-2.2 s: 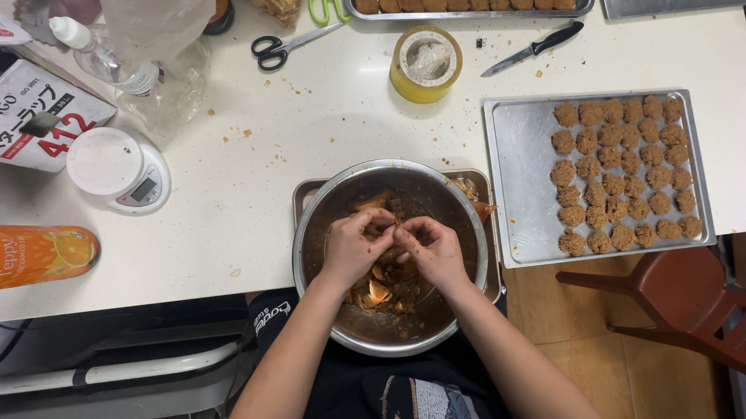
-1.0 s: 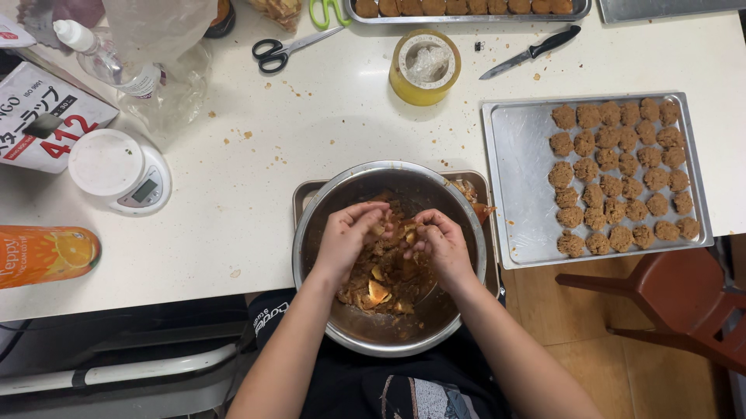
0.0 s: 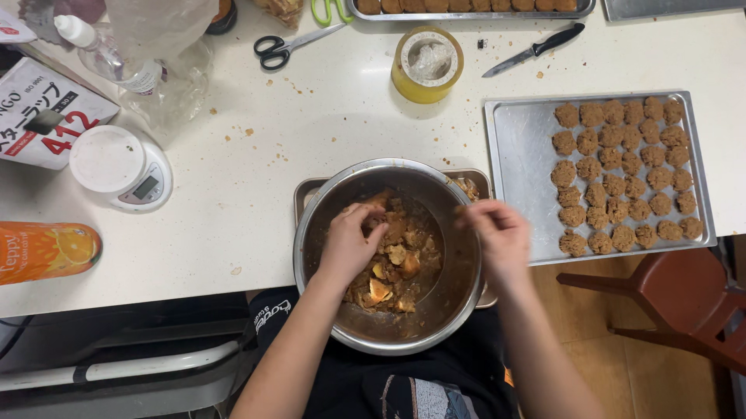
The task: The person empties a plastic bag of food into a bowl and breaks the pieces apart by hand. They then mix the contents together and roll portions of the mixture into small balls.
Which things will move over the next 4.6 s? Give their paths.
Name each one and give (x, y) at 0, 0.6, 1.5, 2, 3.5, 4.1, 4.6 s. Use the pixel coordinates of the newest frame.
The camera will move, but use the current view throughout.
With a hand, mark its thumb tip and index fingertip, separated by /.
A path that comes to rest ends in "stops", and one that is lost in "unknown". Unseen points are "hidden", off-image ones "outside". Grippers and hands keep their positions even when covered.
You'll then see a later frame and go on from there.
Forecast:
left hand: (386, 226)/(382, 212) (387, 275)/(382, 233) (394, 217)/(378, 250) (388, 221)/(380, 216) (386, 212)/(378, 228) (377, 227)/(371, 210) (386, 229)/(379, 235)
right hand: (471, 214)/(469, 214) (462, 214)/(459, 202) (398, 260)/(398, 249) (404, 226)/(400, 228) (381, 283)/(376, 264) (484, 196)/(491, 184) (399, 245)/(396, 223)

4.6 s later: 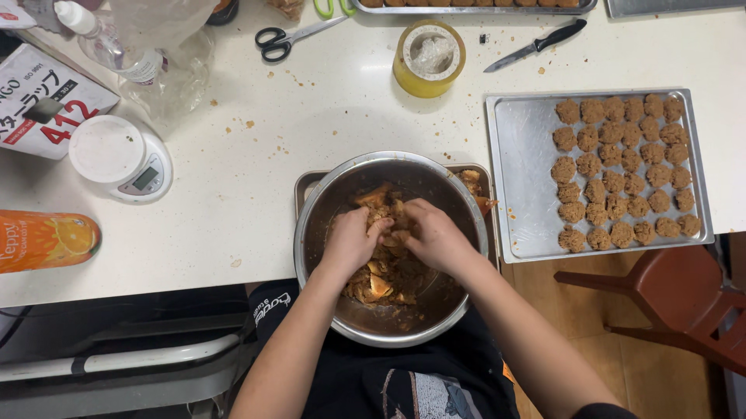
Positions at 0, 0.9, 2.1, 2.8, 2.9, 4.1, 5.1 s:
left hand: (388, 222)/(379, 229) (379, 280)/(365, 234) (391, 262)/(370, 196) (391, 227)/(384, 202) (397, 232)/(392, 207) (378, 254)/(367, 209) (368, 236)/(366, 219)
right hand: (400, 239)/(397, 216) (378, 260)/(389, 232) (405, 228)/(411, 206) (401, 222)/(399, 221) (406, 219)/(402, 226) (399, 253)/(398, 206) (400, 217)/(404, 214)

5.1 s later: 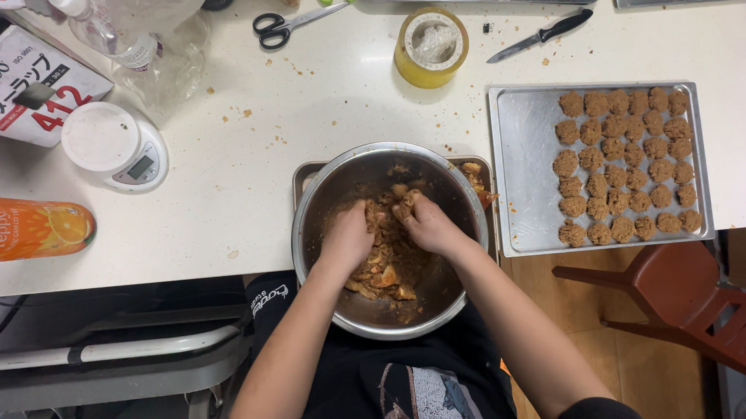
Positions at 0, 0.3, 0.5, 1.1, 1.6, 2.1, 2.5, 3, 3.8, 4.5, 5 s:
left hand: (367, 230)/(365, 212) (369, 228)/(367, 220) (370, 226)/(368, 228) (376, 213)/(372, 206) (382, 202)/(374, 204) (384, 205)/(372, 200) (398, 266)/(371, 210) (390, 292)/(380, 231) (365, 198)/(358, 198) (381, 211)/(365, 183) (391, 222)/(395, 209)
right hand: (400, 210)/(404, 208) (408, 211)/(399, 207) (401, 200)/(412, 222) (409, 204)/(403, 187) (412, 212)/(400, 181) (408, 197)/(406, 180) (403, 203)/(401, 189) (403, 244)/(413, 218) (411, 200)/(404, 223) (411, 220)/(405, 213) (413, 214)/(408, 198)

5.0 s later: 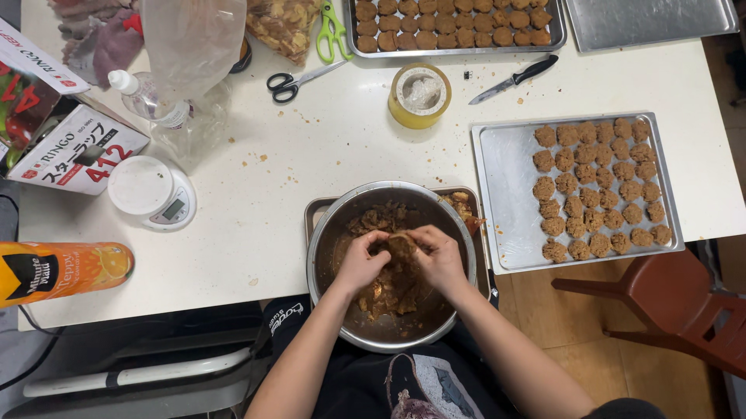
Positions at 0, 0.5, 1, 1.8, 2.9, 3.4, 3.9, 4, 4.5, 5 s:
flat brown crust piece: (400, 244) (405, 242) (462, 209) hidden hidden hidden hidden hidden hidden hidden
left hand: (389, 253)/(392, 241) (398, 248)/(398, 244) (386, 237)/(384, 237) (380, 286)/(367, 251) (394, 249)/(380, 257) (392, 246)/(387, 249) (393, 245)/(392, 245) (395, 248)/(392, 245) (392, 244)/(391, 239) (391, 241)/(394, 246)
right hand: (407, 246)/(402, 232) (414, 249)/(405, 238) (474, 212)/(472, 205) (383, 264)/(391, 236) (408, 296)/(405, 287) (412, 313)/(408, 295) (407, 275)/(406, 264) (409, 270)/(407, 258) (406, 260)/(402, 244) (408, 252)/(403, 240)

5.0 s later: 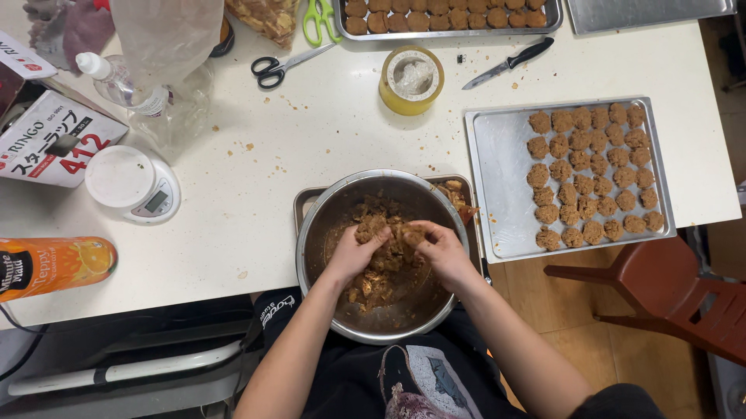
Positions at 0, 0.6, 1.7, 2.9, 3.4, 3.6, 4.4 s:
left hand: (389, 230)/(391, 235) (394, 248)/(398, 235) (390, 239)/(391, 225) (391, 235)/(391, 231) (377, 224)/(378, 224) (377, 224)/(378, 224) (396, 241)/(398, 240)
right hand: (406, 241)/(401, 229) (403, 242)/(400, 229) (413, 245)/(410, 239) (428, 243)/(415, 232) (413, 228)/(404, 213) (396, 229)/(401, 221) (401, 238)/(403, 235)

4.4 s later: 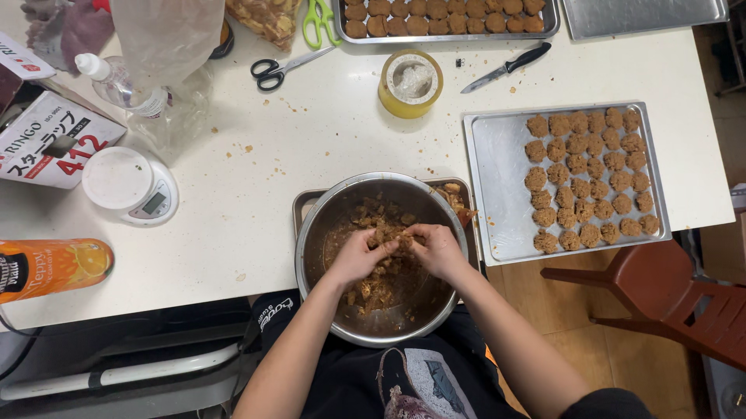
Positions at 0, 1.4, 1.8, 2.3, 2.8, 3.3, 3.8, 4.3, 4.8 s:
crumbly brown pastry chunk: hidden hidden (458, 205) (464, 210) (461, 210) (411, 238) (395, 240) (472, 205) hidden
left hand: (397, 244)/(399, 242) (376, 225)/(378, 225) (380, 229)/(379, 227) (379, 229)/(379, 228) (382, 228)/(380, 227) (384, 230)/(383, 223) (389, 239)/(385, 226) (367, 214)/(380, 221) (385, 226)/(390, 225)
right hand: (402, 241)/(403, 237) (450, 226)/(441, 224) (468, 209)/(464, 193) (471, 209)/(467, 202) (464, 208)/(457, 207) (410, 241)/(407, 235) (403, 250)/(399, 234) (477, 203)/(476, 191) (393, 228)/(388, 209)

